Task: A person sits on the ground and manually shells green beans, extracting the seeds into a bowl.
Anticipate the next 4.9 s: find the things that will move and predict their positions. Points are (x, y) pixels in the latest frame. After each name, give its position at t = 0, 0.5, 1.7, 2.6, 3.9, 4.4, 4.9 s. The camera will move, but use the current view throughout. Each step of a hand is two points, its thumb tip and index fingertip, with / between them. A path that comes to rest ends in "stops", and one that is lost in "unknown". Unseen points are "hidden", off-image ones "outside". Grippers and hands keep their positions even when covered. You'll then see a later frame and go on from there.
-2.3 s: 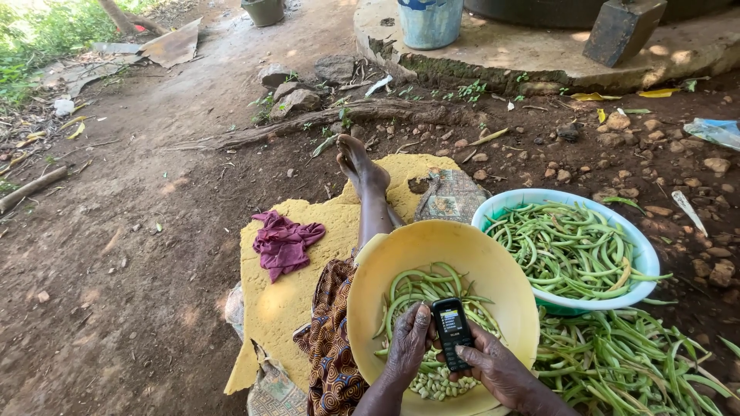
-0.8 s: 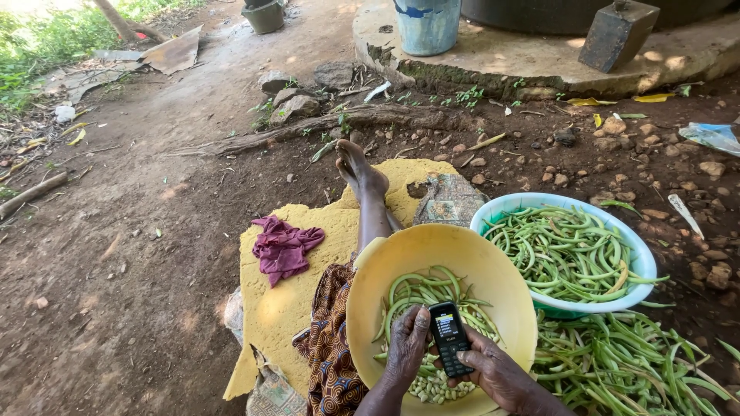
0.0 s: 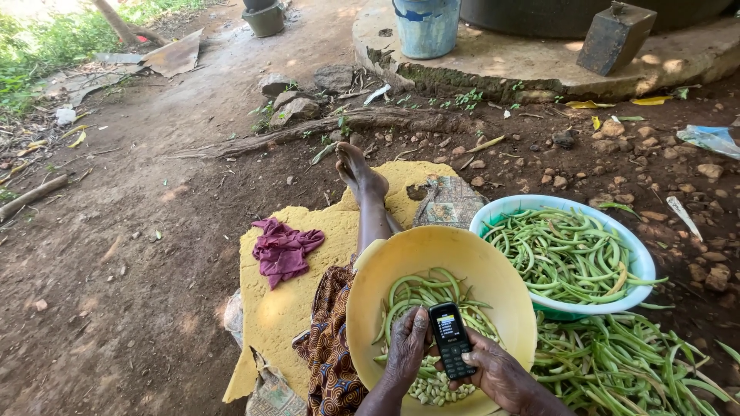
black keypad mobile phone: (453, 340) (457, 338) (482, 347) (585, 387) hidden hidden hidden
left hand: (424, 312)/(428, 331) (428, 314)/(432, 329) (438, 325)/(444, 335) (433, 318)/(441, 324) (422, 313)/(431, 317) (431, 318)/(436, 325) (440, 326)/(440, 340)
right hand: (466, 356)/(445, 328) (470, 354)/(450, 326) (491, 363)/(472, 328) (591, 397)/(577, 380) outside (463, 335)/(462, 318) (460, 337)/(455, 328)

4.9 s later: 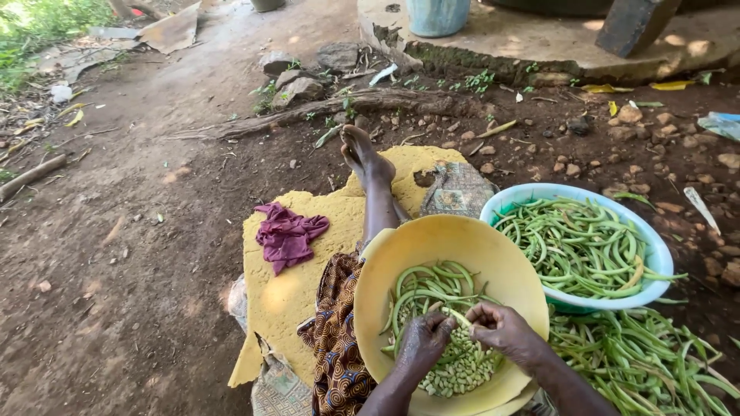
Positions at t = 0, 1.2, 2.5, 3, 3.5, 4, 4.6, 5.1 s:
pale yellow-green bean pod: (459, 318) (473, 315) (474, 317) (474, 321) (465, 319) (466, 315) (470, 307) (458, 325)
left hand: (452, 322)/(452, 336) (462, 340)/(465, 342) (466, 336)/(463, 339) (458, 342)/(460, 344) (451, 326)/(455, 335) (461, 329)/(454, 334) (440, 330)/(450, 321) (464, 331)/(454, 330)
right hand: (472, 333)/(467, 324) (471, 315)/(469, 318) (473, 317)/(468, 315) (471, 322)/(467, 326) (461, 329)/(455, 322) (468, 325)/(463, 318) (474, 319)/(471, 306) (463, 328)/(464, 327)

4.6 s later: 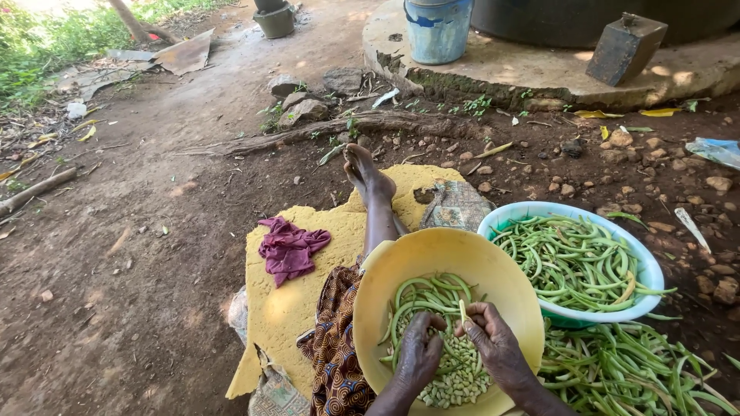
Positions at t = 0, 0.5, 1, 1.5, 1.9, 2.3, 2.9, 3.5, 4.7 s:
pale yellow-green bean pod: (464, 314) (452, 333) (461, 338) hidden hidden hidden hidden hidden hidden
left hand: (435, 338)/(444, 329) (458, 338)/(449, 338) (442, 322)/(440, 323) (401, 306)/(421, 315) (438, 318)/(446, 328) (458, 344)/(463, 341) (458, 344)/(461, 345) (451, 343)/(449, 347) (449, 330)/(448, 332)
right hand: (468, 326)/(464, 313) (458, 336)/(458, 334) (465, 342)/(477, 346) (472, 350)/(486, 333) (490, 343)/(485, 334) (466, 326)/(461, 322) (466, 322)/(463, 321) (456, 336)/(452, 324) (460, 331)/(456, 323)

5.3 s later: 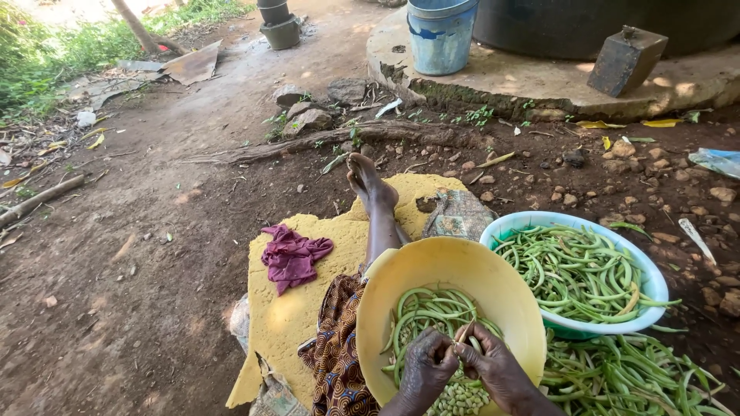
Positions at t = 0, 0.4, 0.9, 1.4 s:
left hand: (453, 352)/(450, 356) (447, 344)/(449, 352) (448, 353)/(459, 349) (447, 355)/(463, 349)
right hand: (456, 349)/(458, 344) (463, 346)/(464, 344) (467, 340)/(462, 337) (470, 335)/(465, 337)

